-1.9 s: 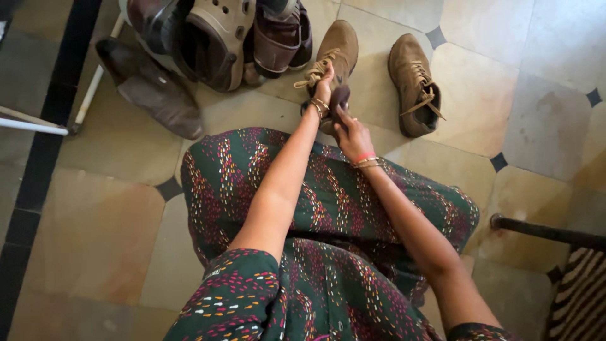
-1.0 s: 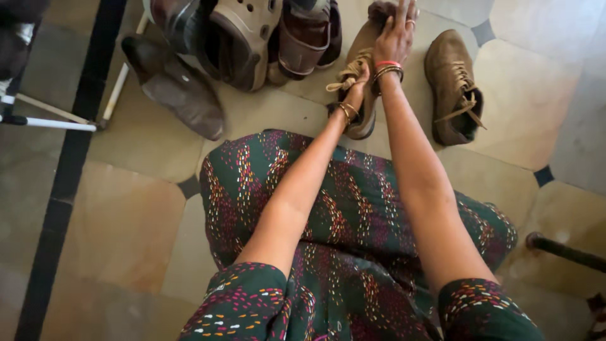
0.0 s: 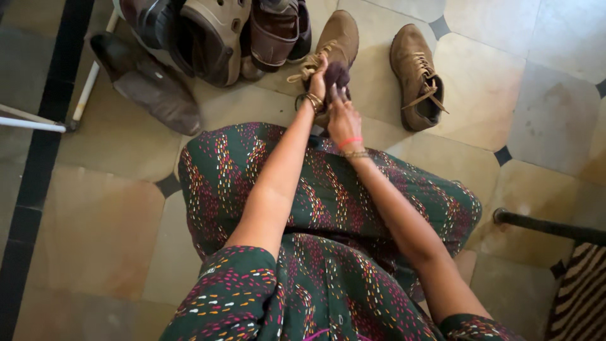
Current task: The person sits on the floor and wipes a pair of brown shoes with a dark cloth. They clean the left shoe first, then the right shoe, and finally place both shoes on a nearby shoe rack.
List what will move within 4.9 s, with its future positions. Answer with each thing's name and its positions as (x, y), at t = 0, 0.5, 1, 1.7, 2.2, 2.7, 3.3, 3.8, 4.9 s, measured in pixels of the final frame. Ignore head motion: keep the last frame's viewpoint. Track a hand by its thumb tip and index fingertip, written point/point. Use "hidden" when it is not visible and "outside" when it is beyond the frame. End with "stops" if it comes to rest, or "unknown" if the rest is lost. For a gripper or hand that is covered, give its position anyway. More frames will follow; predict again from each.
brown lace-up shoe: (332, 57) (333, 62) (331, 65) (334, 58) (342, 62) (340, 68) (337, 65) (346, 60) (389, 67)
dark cloth: (337, 76) (377, 48) (343, 13) (350, 77) (364, 92) (356, 35) (356, 41) (363, 79) (462, 49)
left hand: (327, 51)/(345, 49) (323, 52)/(332, 45) (320, 51)/(333, 47) (327, 51)/(331, 43) (337, 54)/(345, 46) (350, 60)/(352, 57) (360, 61)/(362, 56) (363, 54)/(362, 50) (400, 45)/(384, 55)
right hand: (332, 107)/(335, 84) (384, 54)/(391, 42) (342, 33)/(350, 9) (344, 105)/(352, 87) (373, 95)/(382, 80) (364, 47)/(376, 27) (356, 66)/(365, 48) (354, 107)/(363, 89) (478, 49)/(488, 25)

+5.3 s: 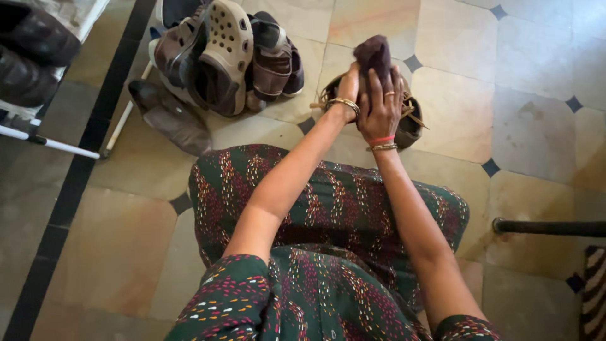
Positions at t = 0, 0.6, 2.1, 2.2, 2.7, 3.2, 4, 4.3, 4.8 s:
brown lace-up shoe: (339, 93) (358, 90) (348, 85) (346, 84) (334, 95) (337, 96) (345, 91) (350, 98) (348, 100)
dark cloth: (374, 57) (369, 73) (359, 67) (358, 65) (341, 41) (346, 53) (355, 71) (351, 78) (360, 47)
left hand: (354, 63)/(372, 68) (352, 63)/(364, 78) (333, 51)/(344, 63) (331, 49)/(344, 62) (329, 48)/(348, 53) (329, 47)/(350, 50) (329, 50)/(349, 61) (343, 53)/(358, 66) (349, 41)/(368, 53)
right hand: (365, 91)/(371, 69) (360, 45)/(364, 54) (341, 34)/(343, 41) (339, 32)/(343, 40) (340, 49)/(344, 45) (343, 75)/(347, 59) (332, 44)/(344, 48) (343, 51)/(350, 60) (358, 60)/(362, 52)

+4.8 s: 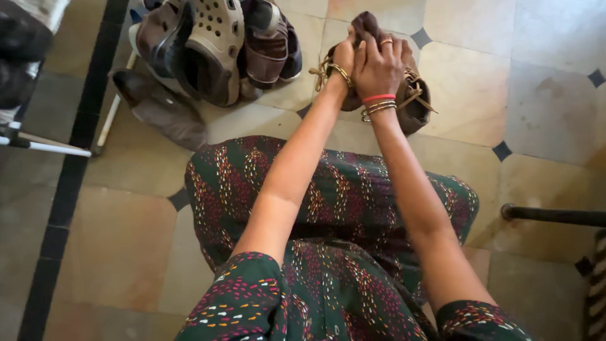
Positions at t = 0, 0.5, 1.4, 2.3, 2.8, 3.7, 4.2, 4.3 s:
brown lace-up shoe: (351, 85) (355, 68) (320, 84) (343, 107) (349, 109) stops
dark cloth: (366, 28) (386, 22) (329, 74) (352, 71) (351, 49) (361, 94) (333, 48) (330, 46)
left hand: (353, 18)/(373, 31) (359, 82)/(361, 71) (319, 73)/(320, 79) (342, 72)/(338, 65) (346, 69)/(343, 64) (353, 60)/(351, 63) (341, 76)/(345, 58) (341, 77)/(344, 62)
right hand: (363, 43)/(368, 34) (383, 40)/(388, 27) (326, 99)/(326, 81) (349, 94)/(354, 81) (349, 66)/(356, 48) (354, 113)/(362, 88) (334, 52)/(330, 39) (332, 46)/(330, 42)

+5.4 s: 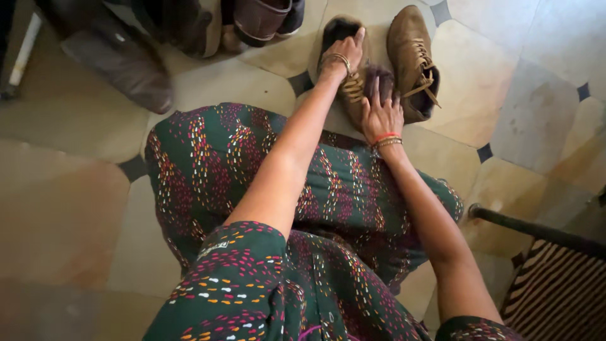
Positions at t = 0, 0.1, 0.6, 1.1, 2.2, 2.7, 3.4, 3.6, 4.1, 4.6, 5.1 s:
brown lace-up shoe: (351, 81) (349, 80) (350, 83) (354, 83) (346, 84) (340, 85) (342, 83) (343, 82) (338, 87) (334, 81) (340, 73)
dark cloth: (379, 81) (378, 75) (374, 27) (373, 26) (389, 59) (367, 11) (365, 73) (359, 92) (365, 41) (361, 23) (359, 60)
left hand: (360, 29)/(353, 46) (359, 29)/(354, 39) (356, 43)/(360, 19) (363, 30)/(356, 39) (365, 43)/(355, 36) (358, 38)/(354, 28) (367, 42)/(356, 35) (368, 43)/(357, 38) (360, 35)/(351, 41) (351, 28)/(345, 37) (329, 20)/(328, 38)
right hand: (364, 100)/(378, 75) (362, 93)/(376, 66) (369, 33)/(370, 16) (366, 41)/(374, 17) (385, 76)/(385, 57) (369, 21)/(369, 16) (354, 80)/(370, 66) (345, 103)/(364, 82) (368, 35)/(367, 18) (358, 29)/(362, 10) (360, 82)/(360, 64)

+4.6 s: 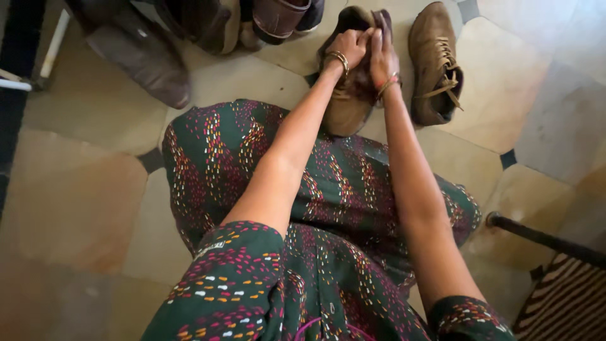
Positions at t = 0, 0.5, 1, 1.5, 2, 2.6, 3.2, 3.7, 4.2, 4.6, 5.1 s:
brown lace-up shoe: (352, 83) (359, 75) (350, 56) (348, 60) (344, 63) (340, 52) (337, 43) (336, 36) (333, 39) (333, 36) (341, 42)
dark cloth: (381, 27) (377, 63) (376, 44) (380, 25) (361, 25) (384, 51) outside (359, 29) (345, 80) (353, 38) (370, 2)
left hand: (371, 31)/(365, 39) (349, 23)/(348, 41) (332, 30)/(344, 41) (352, 107)/(352, 83) (351, 95)/(347, 86) (354, 82)/(351, 81) (356, 54)/(360, 52) (346, 42)/(353, 43) (343, 42)/(348, 35) (342, 36)/(352, 32) (346, 32)/(348, 26)
right hand: (377, 32)/(382, 13) (377, 85)/(378, 67) (375, 57)/(379, 38) (375, 37)/(378, 17) (355, 35)/(350, 25) (414, 31)/(398, 32) (367, 8)/outside (344, 50)/(349, 40) (339, 94)/(347, 85) (347, 60)/(356, 42) (369, 2)/outside

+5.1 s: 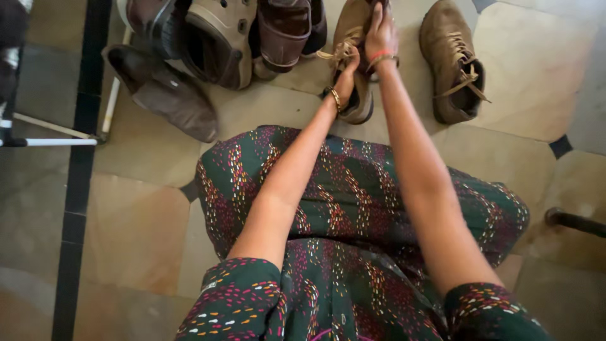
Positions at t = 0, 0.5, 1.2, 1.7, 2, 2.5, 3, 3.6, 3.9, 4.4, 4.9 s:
brown lace-up shoe: (353, 55) (345, 49) (353, 47) (361, 68) (369, 60) (376, 47) (377, 54) (372, 52) (388, 46) (419, 50) (401, 43)
dark cloth: (379, 8) (365, 32) (359, 85) (373, 107) (409, 99) (438, 78) (412, 98) (421, 78) (459, 29) (440, 37) (441, 22)
left hand: (355, 45)/(359, 37) (347, 45)/(357, 36) (350, 43)/(363, 40) (364, 133)/(355, 115) (389, 105)/(380, 99) (434, 76)/(415, 71) (422, 76)/(412, 81) (421, 48)/(413, 64) (414, 12)/(428, 17) (416, 12)/(437, 14) outside/(427, 0)
right hand: (377, 8)/outside (354, 52)/(367, 34) (331, 121)/(369, 87) (362, 123)/(379, 100) (402, 95)/(416, 95) (438, 83)/(431, 62) (438, 51)/(416, 69) (408, 81)/(410, 82) (445, 38)/(469, 22) outside/(444, 1) (424, 40)/(447, 16)

